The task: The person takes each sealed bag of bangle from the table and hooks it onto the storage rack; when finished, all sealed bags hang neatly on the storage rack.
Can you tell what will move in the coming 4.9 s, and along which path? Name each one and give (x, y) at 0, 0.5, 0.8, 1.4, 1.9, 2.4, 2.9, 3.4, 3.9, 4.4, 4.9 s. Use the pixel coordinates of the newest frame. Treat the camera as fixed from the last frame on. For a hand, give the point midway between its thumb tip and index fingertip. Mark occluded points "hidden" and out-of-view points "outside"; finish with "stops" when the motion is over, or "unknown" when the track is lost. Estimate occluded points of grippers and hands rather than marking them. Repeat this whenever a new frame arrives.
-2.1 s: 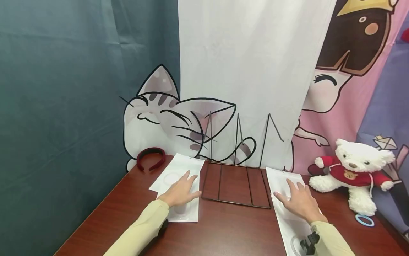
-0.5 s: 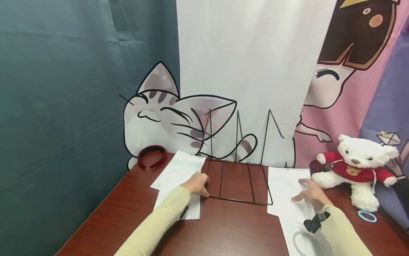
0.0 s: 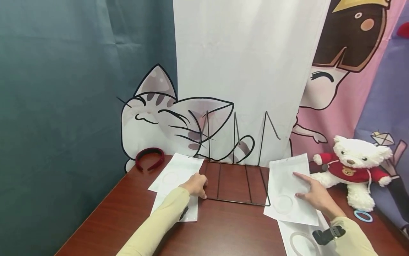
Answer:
white sealed bag with pale bangle: (291, 189) (291, 179) (289, 181) (284, 175) (279, 162) (272, 146) (268, 141) stops
right hand: (296, 186) (299, 180) (300, 185) (294, 175) (287, 162) (282, 148) (279, 147) (287, 164) (301, 195) (308, 201) (308, 200)

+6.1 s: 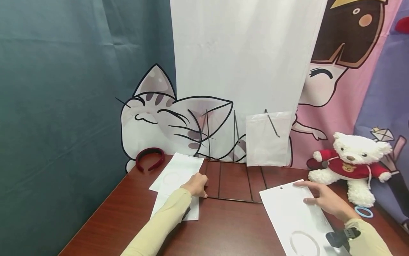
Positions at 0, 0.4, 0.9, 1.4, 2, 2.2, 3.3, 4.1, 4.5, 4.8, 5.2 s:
white sealed bag with brown bangle: (297, 219) (296, 209) (287, 190) (283, 172) (279, 161) (273, 156) (274, 150) stops
left hand: (206, 193) (206, 193) (206, 193) (205, 193) (205, 193) (205, 193) (205, 194) (206, 194) (206, 194) (201, 187) (169, 174)
right hand: (299, 194) (300, 179) (301, 163) (299, 149) (293, 140) (288, 136) (283, 164) (264, 195) stops

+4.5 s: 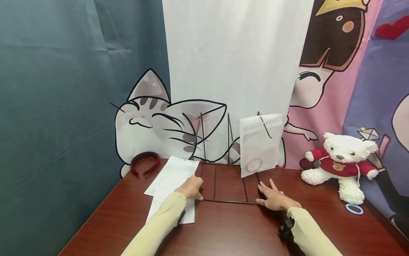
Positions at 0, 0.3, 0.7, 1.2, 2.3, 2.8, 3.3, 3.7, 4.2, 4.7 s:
white sealed bag with whitish bangle: (172, 176) (172, 176) (172, 176) (177, 177) (178, 178) (197, 183) (218, 174) (225, 174) (229, 174) (227, 164)
left hand: (201, 196) (196, 190) (165, 177) (164, 179) (168, 176) (186, 181) (203, 177) (212, 177) (216, 175) (216, 164)

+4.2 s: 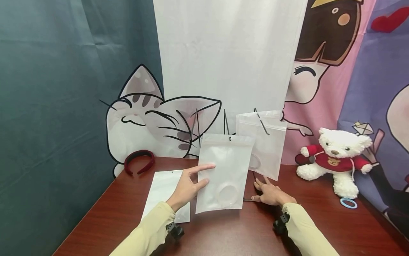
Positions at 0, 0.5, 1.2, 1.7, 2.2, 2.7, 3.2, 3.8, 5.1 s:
white sealed bag with whitish bangle: (224, 172) (222, 162) (221, 147) (222, 144) stops
white sealed bag with pink bangle: (166, 193) (166, 193) (166, 193) (166, 193) (166, 193) (166, 193) (166, 193) (168, 195) (173, 187)
left hand: (211, 174) (211, 163) (213, 146) (212, 148) (202, 166) (170, 173) (163, 179) (159, 177) (160, 159)

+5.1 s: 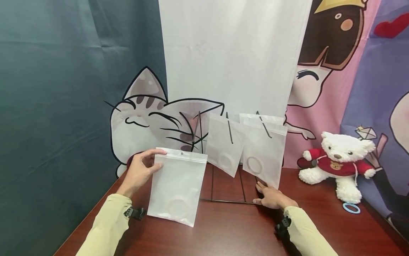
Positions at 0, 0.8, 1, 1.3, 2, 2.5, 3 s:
white sealed bag with pink bangle: (178, 186) (190, 171) (188, 168) (190, 164) (191, 153) (192, 147) hidden
left hand: (163, 160) (173, 149) (173, 147) (176, 142) (181, 135) (184, 132) unknown

